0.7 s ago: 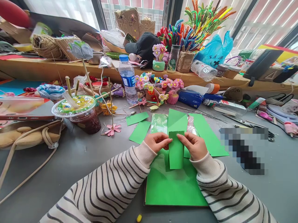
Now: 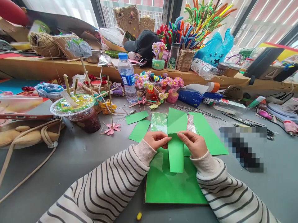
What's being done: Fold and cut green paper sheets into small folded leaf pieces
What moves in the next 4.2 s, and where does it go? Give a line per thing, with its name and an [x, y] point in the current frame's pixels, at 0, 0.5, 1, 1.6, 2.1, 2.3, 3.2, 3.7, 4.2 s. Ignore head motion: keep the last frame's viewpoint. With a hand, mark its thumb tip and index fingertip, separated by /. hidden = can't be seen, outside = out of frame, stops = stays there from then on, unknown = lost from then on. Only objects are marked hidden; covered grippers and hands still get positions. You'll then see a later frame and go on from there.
small green paper rectangle: [176, 152] [173, 145] [172, 142] [169, 135] [172, 138] [174, 139] [173, 135] [166, 150] [165, 148]
left hand: [173, 139]/[169, 141] [169, 134]/[166, 137] [166, 131]/[164, 133] [161, 126]/[160, 129] [169, 143]/[179, 141] [167, 143]/[176, 143] [160, 131]/[161, 132] [169, 142]/[169, 142] [167, 140]/[166, 141]
right hand: [178, 136]/[179, 138] [175, 137]/[180, 143] [173, 140]/[180, 146] [174, 139]/[176, 141] [180, 140]/[176, 138] [180, 141]/[175, 138] [185, 134]/[185, 134] [175, 141]/[174, 141] [184, 133]/[182, 132]

